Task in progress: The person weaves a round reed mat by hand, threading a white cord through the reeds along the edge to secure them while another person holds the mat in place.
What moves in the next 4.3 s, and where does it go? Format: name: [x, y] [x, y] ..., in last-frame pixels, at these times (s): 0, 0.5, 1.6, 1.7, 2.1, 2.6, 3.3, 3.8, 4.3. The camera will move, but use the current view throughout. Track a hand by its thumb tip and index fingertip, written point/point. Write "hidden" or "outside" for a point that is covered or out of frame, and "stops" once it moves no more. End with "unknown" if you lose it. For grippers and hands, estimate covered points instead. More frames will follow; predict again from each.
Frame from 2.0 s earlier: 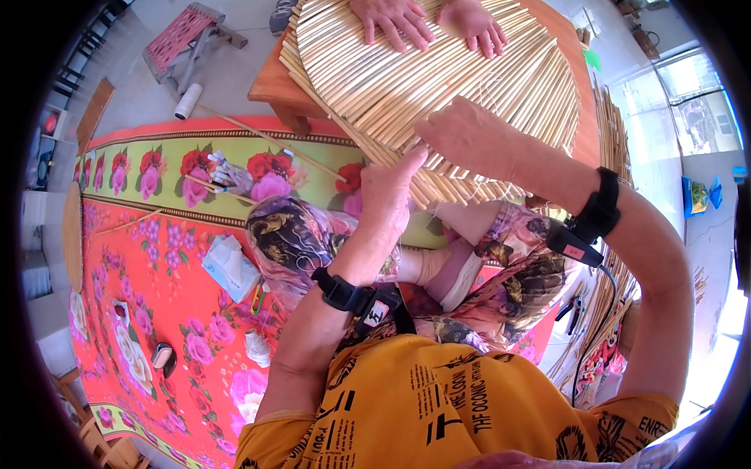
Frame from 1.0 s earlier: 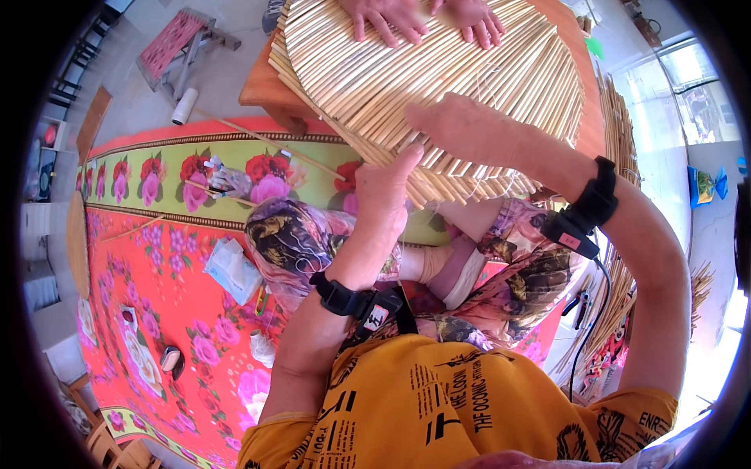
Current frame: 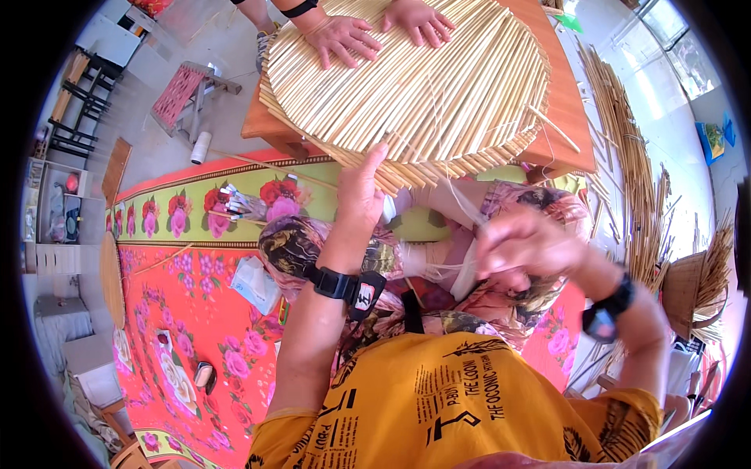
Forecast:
round reed mat: [406, 77] [396, 78] [396, 97] [393, 92] [408, 75] stops
white cord: [446, 170] [406, 109] [409, 133] [407, 126] [393, 135] [402, 188] [403, 200] [447, 232] [485, 251]
left hand: [383, 145]/[383, 144] [382, 147]/[381, 144] [385, 156]/[381, 150] [383, 159]/[383, 152] [395, 187]/[405, 178] [411, 192]/[433, 188] [388, 117]/[378, 108] outside [378, 2]/[378, 8]
right hand: [487, 249]/[481, 259] [520, 147]/[514, 132] [418, 220]/[410, 208] [416, 214]/[409, 202] [452, 199]/[453, 195] [442, 303]/[450, 299] [432, 283]/[435, 284] [481, 326]/[485, 324] [577, 361]/[576, 364]

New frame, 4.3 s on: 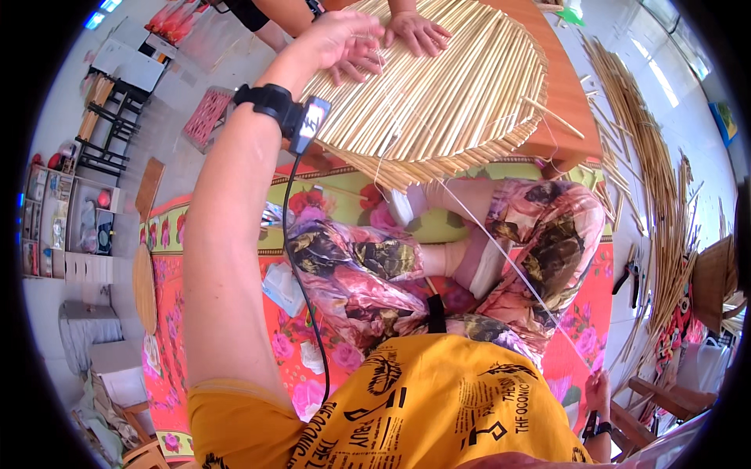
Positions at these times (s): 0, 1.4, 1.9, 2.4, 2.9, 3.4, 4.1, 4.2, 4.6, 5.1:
round reed mat: [418, 80] [418, 80] [418, 80] [418, 80] [418, 80] [418, 80] [414, 114] [421, 118] [418, 117] [419, 110]
white cord: [499, 249] [425, 200] [473, 232] [486, 266] [473, 248] [463, 241] [456, 224] [459, 220] [458, 223] [471, 241]
left hand: [374, 24]/[376, 29] [380, 190]/[383, 198] [358, 92]/[370, 97] [433, 197]/[440, 199] [306, 154]/[338, 160] [272, 77]/[266, 84] [298, 61]/[286, 76] [296, 61]/[284, 76] [294, 60]/[281, 77] [290, 70]/[272, 90]
right hand: [604, 365]/[603, 368] [453, 250]/[456, 249] [563, 336]/[566, 339] [583, 354]/[582, 358] [562, 219]/[560, 222] [515, 207]/[515, 212] [519, 176]/[518, 182] [516, 176]/[516, 180] [512, 172]/[514, 176] [531, 161]/[531, 166]

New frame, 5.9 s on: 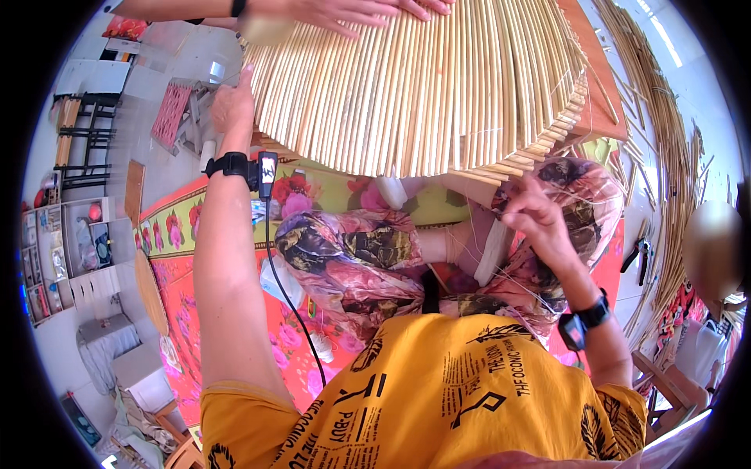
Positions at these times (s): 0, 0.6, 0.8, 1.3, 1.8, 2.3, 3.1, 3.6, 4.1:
round reed mat: [413, 64] [401, 72] [401, 72] [394, 68] [397, 61] [397, 63] [392, 68] [400, 67] [408, 66]
white cord: [481, 252] [474, 253] [470, 249] [491, 261] [520, 244] [533, 183] [517, 185] [532, 189] [535, 189]
left hand: [252, 68]/[233, 91] [233, 150]/[259, 165] [354, 186]/[379, 173] [352, 170]/[386, 154] [372, 171]/[396, 163] [368, 168]/[398, 157] [388, 166]/[402, 158] [391, 162]/[402, 156] [402, 162]/[409, 158]
right hand: [509, 215]/[509, 215] [489, 205]/[490, 208] [491, 205]/[491, 207] [516, 252]/[516, 246] [486, 237]/[491, 231] [461, 208]/[460, 198] [434, 212]/[434, 199] [453, 214]/[457, 204] [443, 220]/[444, 210]

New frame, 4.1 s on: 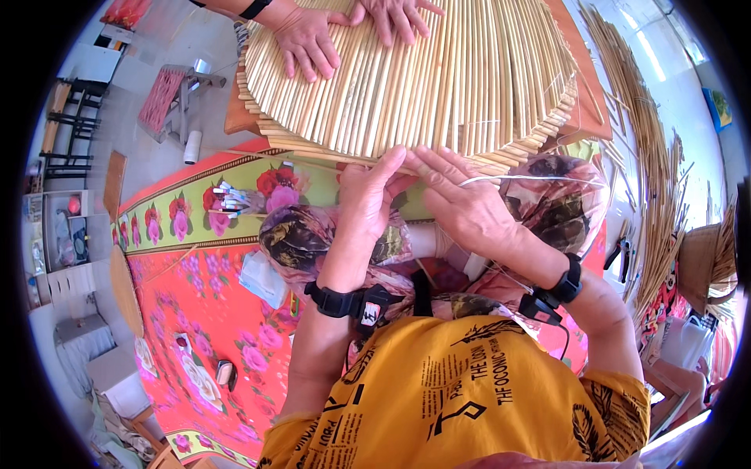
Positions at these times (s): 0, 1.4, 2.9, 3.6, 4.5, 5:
round reed mat: [408, 61] [410, 75] [408, 79] [409, 68] [399, 65] [397, 67]
white cord: [528, 178] [543, 180] [549, 178] [546, 177] [467, 207] [458, 202]
left hand: [400, 150]/[405, 148] [416, 158]/[410, 150] [407, 162]/[410, 158] [406, 155]/[407, 150] [422, 146]/[417, 133] [410, 140]/[412, 129]
right hand: [438, 209]/[439, 199] [440, 172]/[427, 168] [438, 173]/[420, 171] [426, 180]/[420, 168] [431, 135]/[433, 122] [421, 130]/[428, 122]

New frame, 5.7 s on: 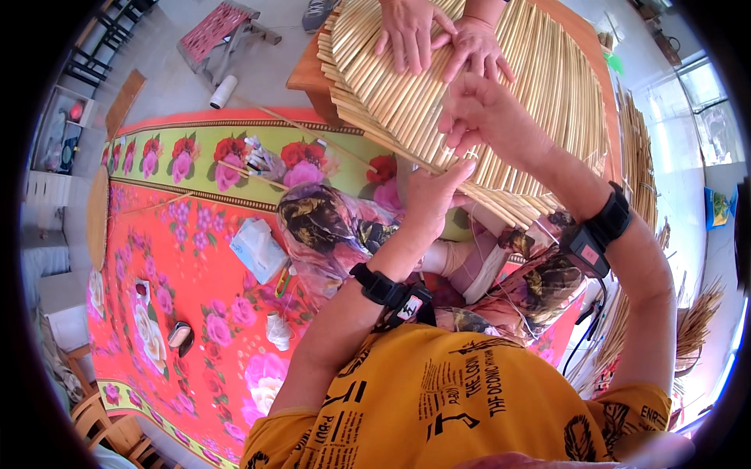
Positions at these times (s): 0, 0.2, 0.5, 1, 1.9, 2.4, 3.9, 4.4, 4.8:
round reed mat: [469, 91] [469, 91] [466, 92] [466, 91] [465, 90] [466, 87] [488, 91] [492, 100] [484, 102]
white cord: [499, 270] [497, 268] [495, 266] [496, 266] [496, 263] [493, 256] [546, 236] [544, 248] [547, 247]
left hand: [469, 161]/[465, 158] [446, 152]/[447, 153] [424, 144]/[428, 145] [428, 144]/[429, 143] [426, 144]/[426, 142] [424, 144]/[427, 142] [413, 143]/[416, 143] [412, 147]/[412, 144] [412, 150]/[411, 148]
right hand: [446, 98]/[444, 104] [457, 118]/[457, 116] [455, 128]/[467, 129] [458, 128]/[471, 131] [442, 130]/[448, 129] [438, 129]/[438, 127] [426, 216]/[423, 201] [422, 175]/[429, 165] [426, 179]/[418, 166]

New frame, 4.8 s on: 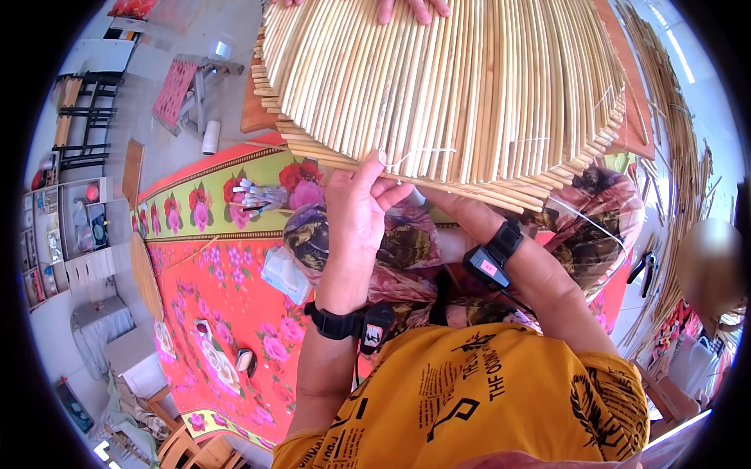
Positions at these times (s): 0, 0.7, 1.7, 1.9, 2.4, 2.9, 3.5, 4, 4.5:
white cord: [575, 211] [575, 212] [571, 217] [570, 218] [412, 232] [346, 247] [377, 237] [385, 236] [346, 220]
left hand: [377, 156]/[379, 151] [373, 155]/[379, 150] [385, 172]/[387, 156] [393, 179]/[394, 165] [386, 192]/[391, 197] [326, 315]/[327, 320] [340, 373]/[335, 376] [295, 341]/[289, 336] [329, 251]/[342, 246]
right hand: [421, 167]/[412, 153] [423, 170]/[414, 155] [440, 147]/[420, 140] [436, 146]/[411, 156] [444, 253]/[447, 249] [381, 296]/[369, 276] [380, 284]/[368, 277] [402, 298]/[401, 294] [419, 312]/[415, 309]

